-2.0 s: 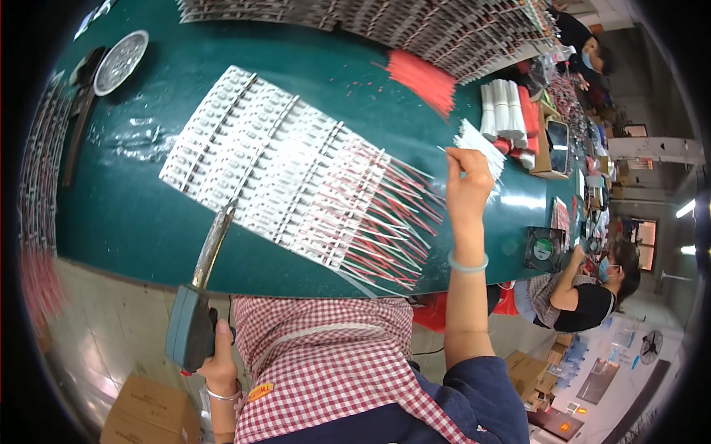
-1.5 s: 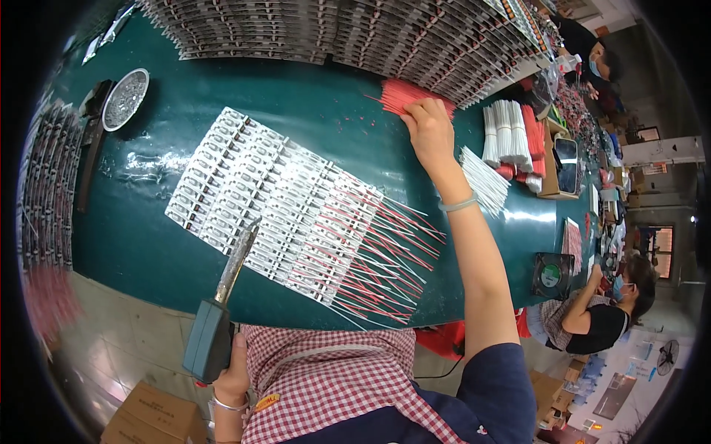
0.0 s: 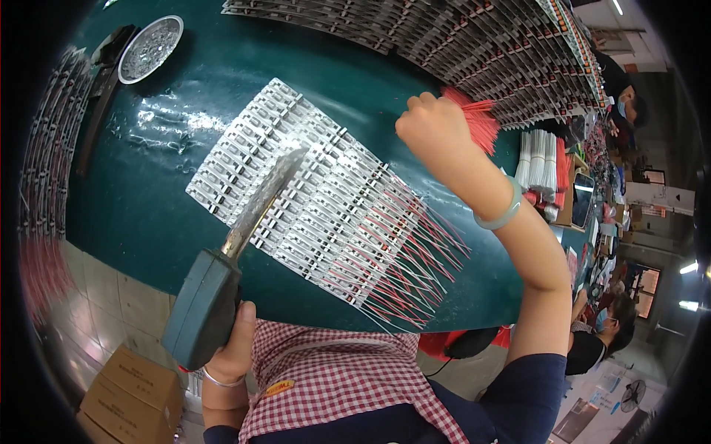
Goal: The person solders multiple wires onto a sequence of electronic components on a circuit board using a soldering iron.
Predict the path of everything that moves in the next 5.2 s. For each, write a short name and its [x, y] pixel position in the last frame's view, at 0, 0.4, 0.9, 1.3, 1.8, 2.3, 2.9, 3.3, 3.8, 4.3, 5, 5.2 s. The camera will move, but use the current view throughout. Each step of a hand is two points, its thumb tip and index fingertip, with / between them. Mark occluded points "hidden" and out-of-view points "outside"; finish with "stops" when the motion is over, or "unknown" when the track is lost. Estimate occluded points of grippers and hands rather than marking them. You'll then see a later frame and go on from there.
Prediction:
dark green soldering gun: [208, 293] [222, 252] [281, 217] [289, 212] [276, 221] [269, 231] [282, 229] [278, 232] [268, 243] [276, 240] [255, 255] [263, 253]
small bunch of red wires: [458, 111] [425, 153] [401, 169] [400, 169] [399, 169] [398, 176] [395, 177] [395, 176] [391, 184] [390, 183] [384, 192] [383, 192]
left hand: [243, 303]/[219, 276] [256, 277]/[235, 247] [293, 243]/[285, 223] [298, 241]/[292, 223] [292, 245]/[286, 225] [286, 252]/[278, 232] [290, 254]/[284, 235] [287, 257]/[280, 238] [281, 265]/[273, 245] [283, 265]/[276, 247] [273, 277]/[262, 258] [275, 276]/[267, 257]
right hand: [423, 135]/[419, 134] [401, 153]/[390, 142] [377, 168]/[370, 150] [375, 175]/[370, 149] [374, 174]/[369, 151] [372, 177]/[370, 155] [367, 179]/[365, 156] [366, 179]/[363, 156] [363, 185]/[360, 163] [361, 186]/[357, 163] [356, 191]/[352, 172] [354, 193]/[349, 174]

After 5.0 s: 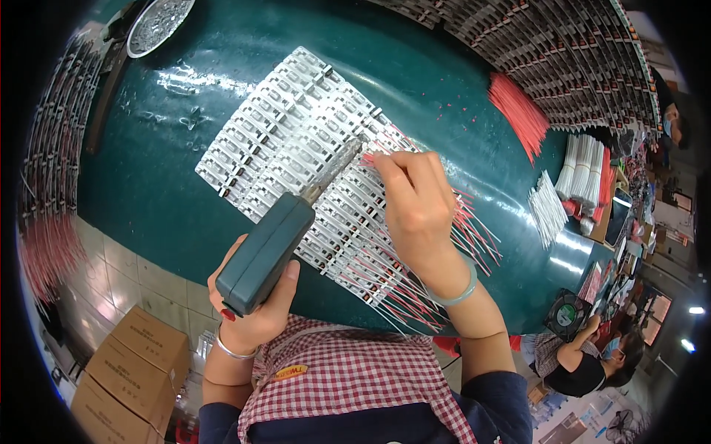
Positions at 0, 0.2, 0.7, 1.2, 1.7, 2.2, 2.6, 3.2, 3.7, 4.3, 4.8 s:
dark green soldering gun: [271, 242] [280, 241] [286, 238] [261, 253] [271, 252] [278, 247] [272, 248] [262, 259] [270, 257] [255, 264] [262, 265]
small bunch of red wires: [418, 182] [417, 182] [415, 183] [414, 185] [405, 191] [404, 191] [404, 191] [399, 201] [398, 199] [398, 203] [392, 208]
left hand: [289, 266]/[279, 246] [291, 265]/[284, 245] [290, 262]/[286, 249] [282, 273]/[273, 255] [282, 274]/[274, 256] [284, 271]/[277, 259] [283, 272]/[277, 257] [278, 280]/[269, 263] [278, 278]/[272, 265] [273, 286]/[265, 271] [274, 288]/[267, 275]

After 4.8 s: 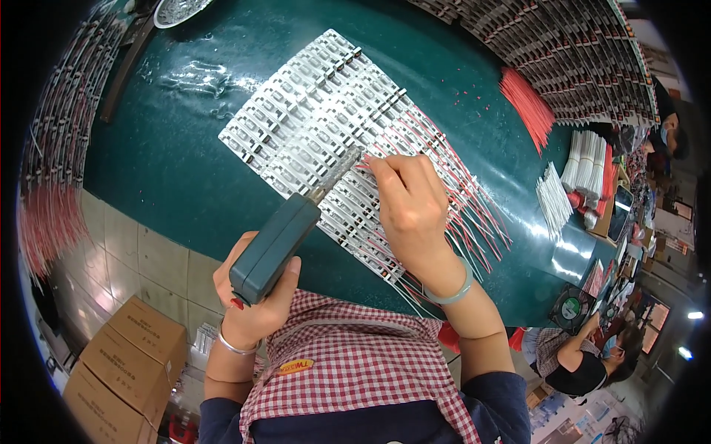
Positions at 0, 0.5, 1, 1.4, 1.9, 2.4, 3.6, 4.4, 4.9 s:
dark green soldering gun: [280, 238] [274, 240] [265, 247] [276, 245] [269, 248] [264, 253] [258, 261] [267, 259] [253, 264]
small bunch of red wires: [414, 185] [412, 185] [411, 192] [406, 192] [406, 190] [401, 200] [396, 199] [390, 204] [392, 205]
left hand: [291, 263]/[285, 248] [289, 263]/[281, 249] [284, 269]/[274, 253] [287, 269]/[280, 254] [283, 273]/[277, 260] [280, 276]/[271, 260] [276, 280]/[267, 264] [277, 280]/[269, 269] [272, 283]/[262, 267]
right hand: [383, 175]/[376, 161] [383, 175]/[375, 159] [383, 180]/[376, 167] [380, 183]/[370, 167] [374, 187]/[372, 166] [373, 189]/[365, 175] [367, 193]/[363, 176] [362, 199]/[357, 181] [366, 202]/[360, 182]

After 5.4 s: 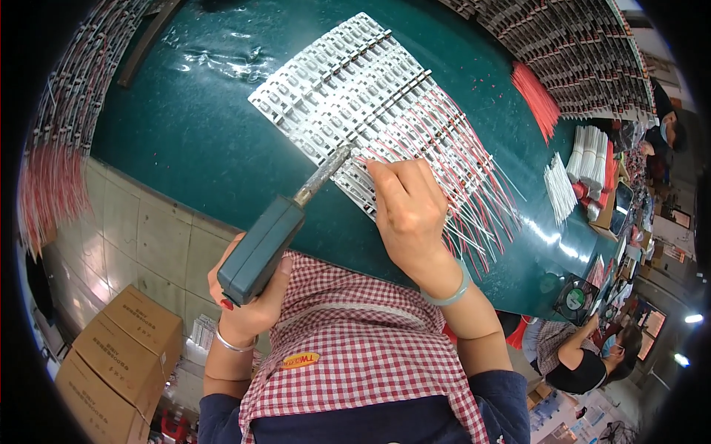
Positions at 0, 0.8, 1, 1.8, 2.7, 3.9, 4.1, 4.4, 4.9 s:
dark green soldering gun: [267, 241] [268, 245] [260, 248] [267, 247] [234, 243] [232, 247] [234, 247] [237, 248] [248, 257]
single red wire: hidden hidden hidden hidden hidden [528, 92] [528, 91] [543, 98] [398, 190]
left hand: [284, 262]/[276, 245] [284, 264]/[276, 250] [282, 266]/[273, 249] [283, 268]/[274, 252] [261, 261]/[244, 236] [260, 264]/[241, 240] [262, 265]/[244, 240] [266, 268]/[247, 243] [277, 275]/[264, 253]
right hand: [382, 181]/[375, 167] [376, 177]/[375, 170] [377, 176]/[375, 169] [373, 181]/[370, 174] [500, 114]/[501, 109] [519, 93]/[521, 93] [520, 91]/[523, 91] [538, 92]/[539, 89] [378, 188]/[375, 181]

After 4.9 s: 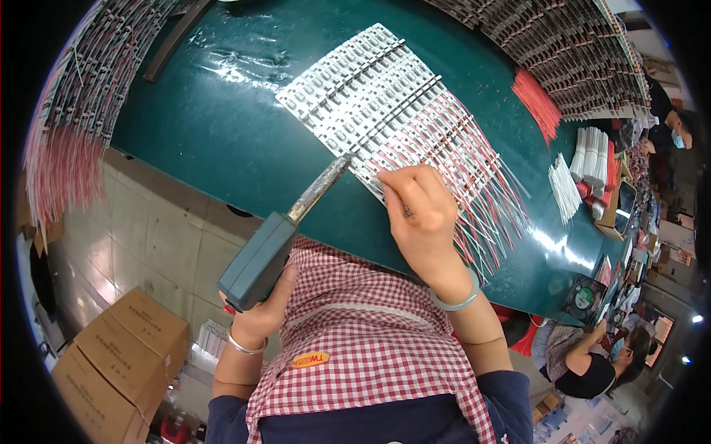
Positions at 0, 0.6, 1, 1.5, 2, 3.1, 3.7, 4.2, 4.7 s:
dark green soldering gun: [262, 252] [283, 248] [264, 255] [241, 238] [222, 235] [247, 159] [176, 146] [33, 179] [285, 147]
white circuit board panel: [388, 120] [388, 120] [388, 120] [388, 120] [385, 126] [397, 190] stops
small bunch of white wires: hidden hidden hidden hidden hidden [556, 189] [564, 183] [535, 141] [481, 135]
left hand: [290, 271]/[278, 248] [301, 268]/[291, 254] [293, 272]/[283, 255] [278, 257]/[261, 232] [267, 250]/[240, 222] [270, 178]/[272, 164] [198, 173]/[186, 148] [38, 210]/[42, 159] [323, 186]/[295, 141]
right hand: [390, 186]/[388, 178] [382, 187]/[376, 178] [380, 187]/[378, 178] [518, 115]/[520, 108] [385, 194]/[393, 180] [542, 192]/[550, 182] [556, 187]/[559, 179] [509, 151]/[507, 146] [454, 129]/[449, 119]

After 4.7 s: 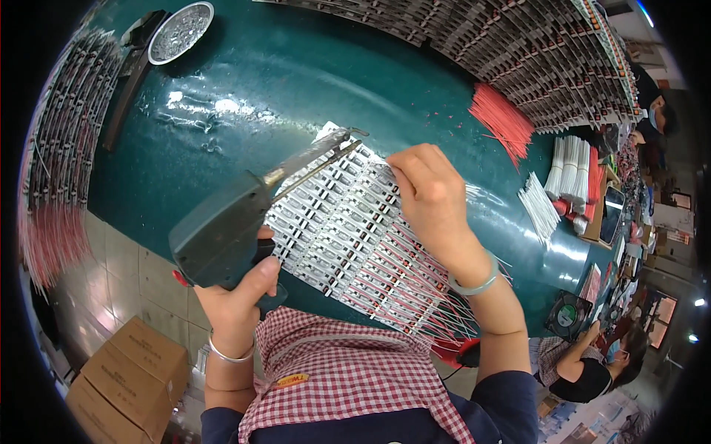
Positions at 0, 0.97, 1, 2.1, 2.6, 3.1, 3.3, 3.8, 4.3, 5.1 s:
dark green soldering gun: [230, 228] [292, 237] [292, 238] [271, 254] [281, 253] [290, 249] [275, 258] [269, 265] [284, 259] [268, 272]
small bunch of white wires: [433, 176] [415, 183] [415, 184] [417, 183] [409, 192] [409, 192] [408, 193] [405, 202] [402, 199] [399, 211]
left hand: [267, 262]/[240, 217] [308, 261]/[298, 245] [308, 261]/[299, 245] [295, 273]/[281, 253] [298, 273]/[288, 257] [301, 270]/[293, 259] [296, 276]/[286, 262] [289, 284]/[276, 265] [295, 279]/[288, 266] [287, 291]/[274, 273]
right hand: [405, 172]/[397, 164] [387, 189]/[382, 168] [387, 189]/[382, 168] [384, 188]/[381, 167] [380, 198]/[375, 175] [380, 197]/[376, 174] [379, 197]/[375, 175] [375, 206]/[370, 182] [373, 205]/[368, 182] [371, 214]/[363, 190]

